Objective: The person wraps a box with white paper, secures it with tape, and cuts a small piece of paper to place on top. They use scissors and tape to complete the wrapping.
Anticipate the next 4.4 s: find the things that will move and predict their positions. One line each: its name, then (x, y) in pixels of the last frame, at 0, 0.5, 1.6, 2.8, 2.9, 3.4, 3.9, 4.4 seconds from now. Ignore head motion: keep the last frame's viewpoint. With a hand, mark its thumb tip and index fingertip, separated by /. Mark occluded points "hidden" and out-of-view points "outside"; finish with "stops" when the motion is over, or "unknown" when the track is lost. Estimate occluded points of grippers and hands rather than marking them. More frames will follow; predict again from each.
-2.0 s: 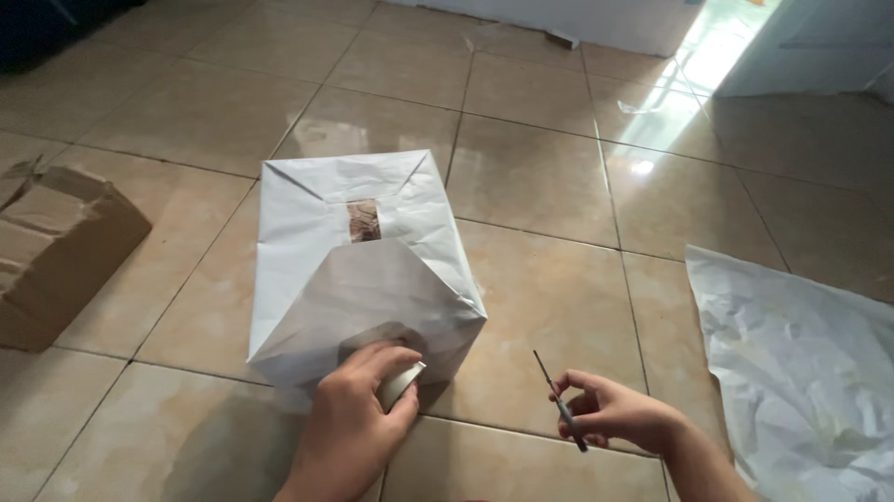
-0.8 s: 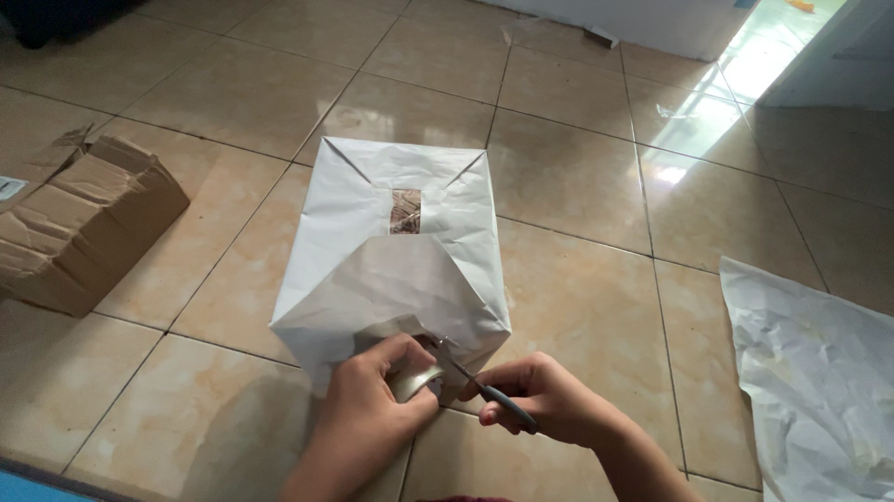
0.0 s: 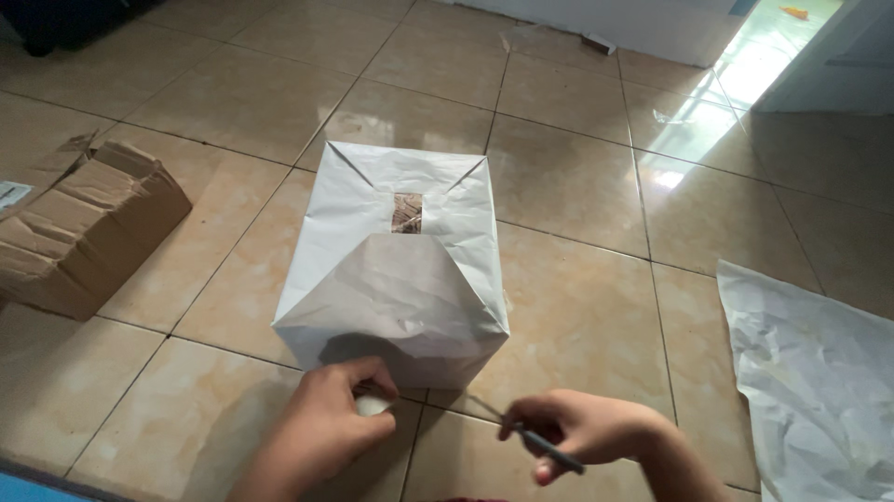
gray-handled scissors: (522, 434) (568, 410) (545, 401) (545, 401) (545, 401) (545, 401) hidden hidden
roll of clear tape: (372, 402) (548, 413) (507, 449) stops
strip of clear tape: hidden hidden (485, 310) (461, 287) (466, 290) (403, 277) (401, 268) (404, 253)
left hand: (393, 416)/(389, 403) (558, 444)/(555, 428) (437, 359)/(446, 331) (402, 305)/(435, 279) (388, 306)/(437, 290) (348, 298)/(351, 290) (346, 284)/(341, 275) (356, 258)/(353, 251)
right hand: (528, 473)/(507, 439) (582, 427)/(589, 415) (507, 292)/(512, 300) (524, 269)/(524, 266) (520, 272)/(516, 270) (484, 290)/(478, 289) (461, 274)/(460, 270) (456, 258)/(461, 255)

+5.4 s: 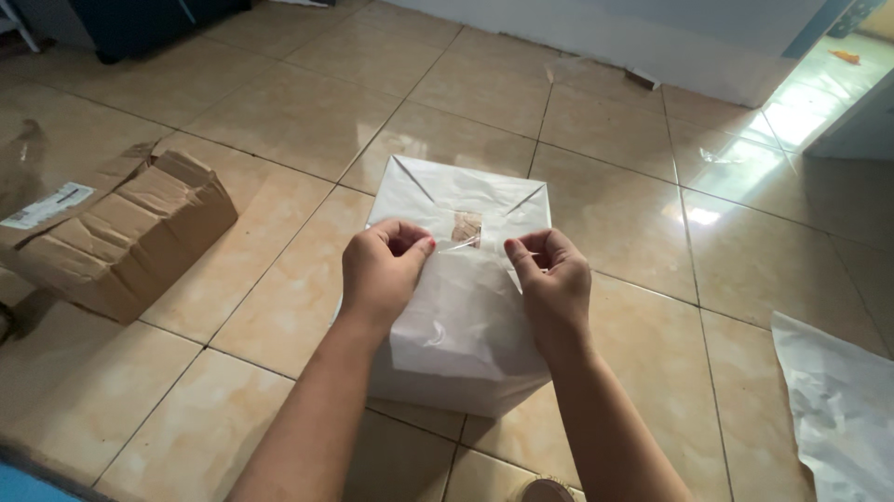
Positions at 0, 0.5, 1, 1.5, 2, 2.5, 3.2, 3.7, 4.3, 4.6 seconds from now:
strip of clear tape: (468, 244) (480, 251) (472, 251) (468, 263) (466, 267) (465, 271) (467, 272) hidden hidden hidden
left hand: (429, 244)/(425, 245) (454, 282)/(434, 207) (436, 237)/(431, 236) (427, 250)/(426, 245) (425, 252)/(418, 257) (427, 254)/(417, 254) (430, 252)/(408, 248) (461, 309)/(447, 256) (446, 303)/(425, 251) (437, 301)/(423, 253)
right hand: (512, 246)/(514, 253) (519, 244)/(524, 248) (517, 251)/(514, 258) (512, 264)/(516, 273) (509, 271)/(517, 279) (504, 273)/(516, 282) (507, 273)/(521, 280) (467, 303)/(479, 263) (473, 261)/(497, 220) (472, 241)/(504, 207)

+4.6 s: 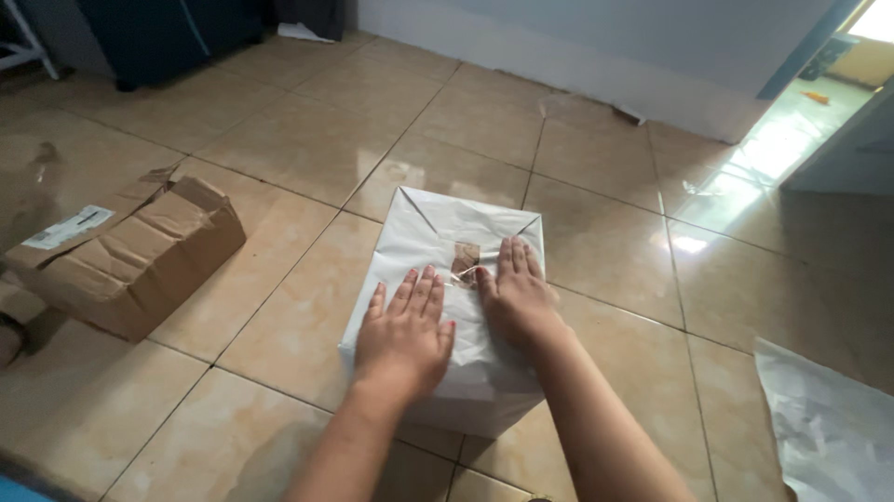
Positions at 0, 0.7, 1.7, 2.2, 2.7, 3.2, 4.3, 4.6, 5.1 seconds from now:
box wrapped in white paper: (455, 307) (436, 303) (462, 330) stops
left hand: (447, 324)/(434, 278) (444, 365)/(353, 331) (441, 342)/(439, 316) (454, 307)/(455, 276) (439, 276)/(425, 235) (452, 306)/(434, 265) (360, 342)/(356, 322) (347, 336)/(349, 334) (355, 341)/(351, 337)
right hand: (479, 268)/(509, 237) (526, 258)/(566, 223) (469, 341)/(451, 303) (468, 306)/(456, 266) (499, 275)/(510, 241) (477, 321)/(487, 278) (380, 244)/(385, 217) (356, 284)/(358, 258) (428, 301)/(424, 272)

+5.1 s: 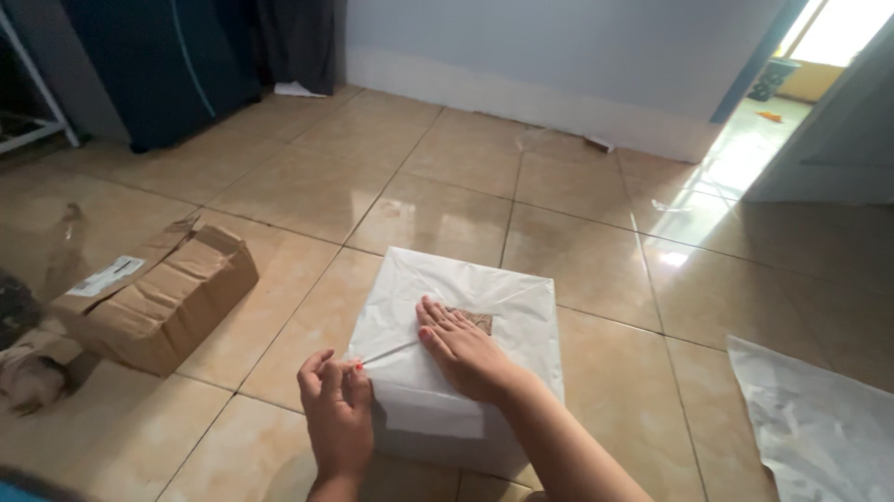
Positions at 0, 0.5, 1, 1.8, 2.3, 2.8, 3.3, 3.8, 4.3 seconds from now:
box wrapped in white paper: (458, 356) (458, 356) (458, 356) (458, 356) (459, 323) (465, 320) (465, 322) (467, 337) (455, 344)
left hand: (360, 370)/(356, 367) (401, 369)/(398, 327) (406, 371)/(405, 339) (444, 401)/(431, 342) (381, 357)/(388, 331) (367, 353)/(386, 345) (376, 409)/(374, 355) (400, 347)/(372, 313) (442, 336)/(443, 297)
right hand: (422, 330)/(417, 304) (471, 365)/(471, 325) (421, 373)/(418, 338) (497, 429)/(496, 348) (510, 363)/(505, 335) (483, 354)/(469, 342) (542, 392)/(535, 373) (554, 339)/(548, 317) (457, 334)/(461, 299)

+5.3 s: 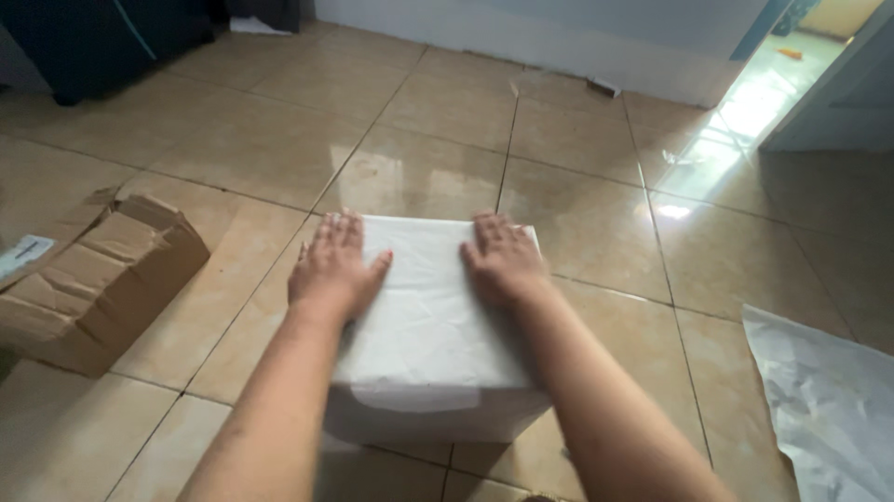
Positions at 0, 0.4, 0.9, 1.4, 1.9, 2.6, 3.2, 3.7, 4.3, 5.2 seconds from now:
box wrapped in white paper: (433, 328) (437, 341) (448, 346) (461, 337) (456, 346) (455, 315) (432, 327) (479, 313) (468, 347) (463, 356)
crumpled white paper sheet: (827, 411) (827, 411) (827, 411) (827, 411) (827, 411) (827, 411) (827, 411) (827, 411) (827, 411) outside
left hand: (387, 252)/(351, 210) (337, 264)/(348, 277) (330, 385)/(354, 378) (323, 345)/(340, 310) (360, 371)/(344, 321) (305, 375)/(321, 354) (314, 342)/(339, 337) (330, 375)/(350, 346) (363, 358)/(354, 327) (659, 447)/(673, 439)
right hand: (467, 244)/(483, 212) (542, 289)/(511, 289) (550, 398)/(526, 383) (564, 354)/(558, 318) (567, 362)/(558, 318) (583, 361)/(560, 342) (561, 348)/(515, 350) (607, 359)/(559, 347) (595, 367)/(570, 354) outside/(825, 500)

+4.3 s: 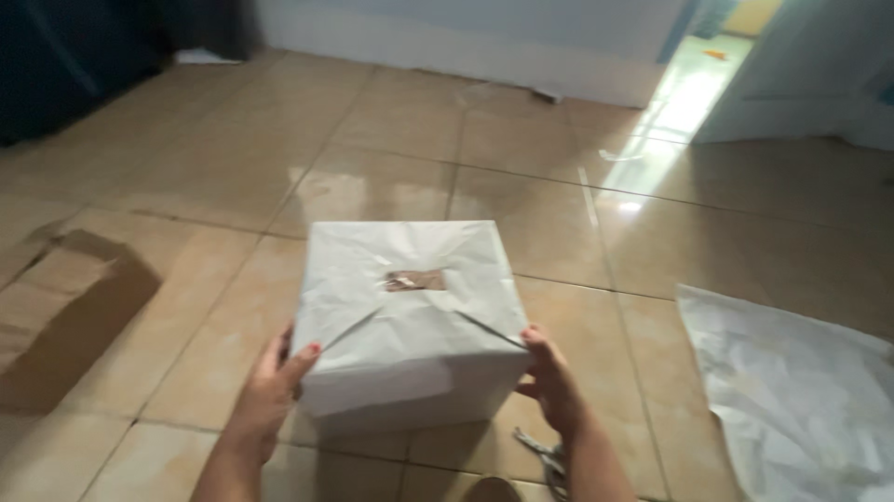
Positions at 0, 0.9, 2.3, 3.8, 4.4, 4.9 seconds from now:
crumpled white paper sheet: (793, 400) (888, 476) (773, 141) (519, 228) (547, 243) (510, 216)
left hand: (315, 343)/(307, 318) (586, 393)/(597, 385) (465, 139)/(477, 167) (397, 220)/(387, 219) (367, 256)/(357, 249) (395, 238)/(349, 201)
right hand: (528, 332)/(510, 326) (747, 446)/(744, 436) unknown

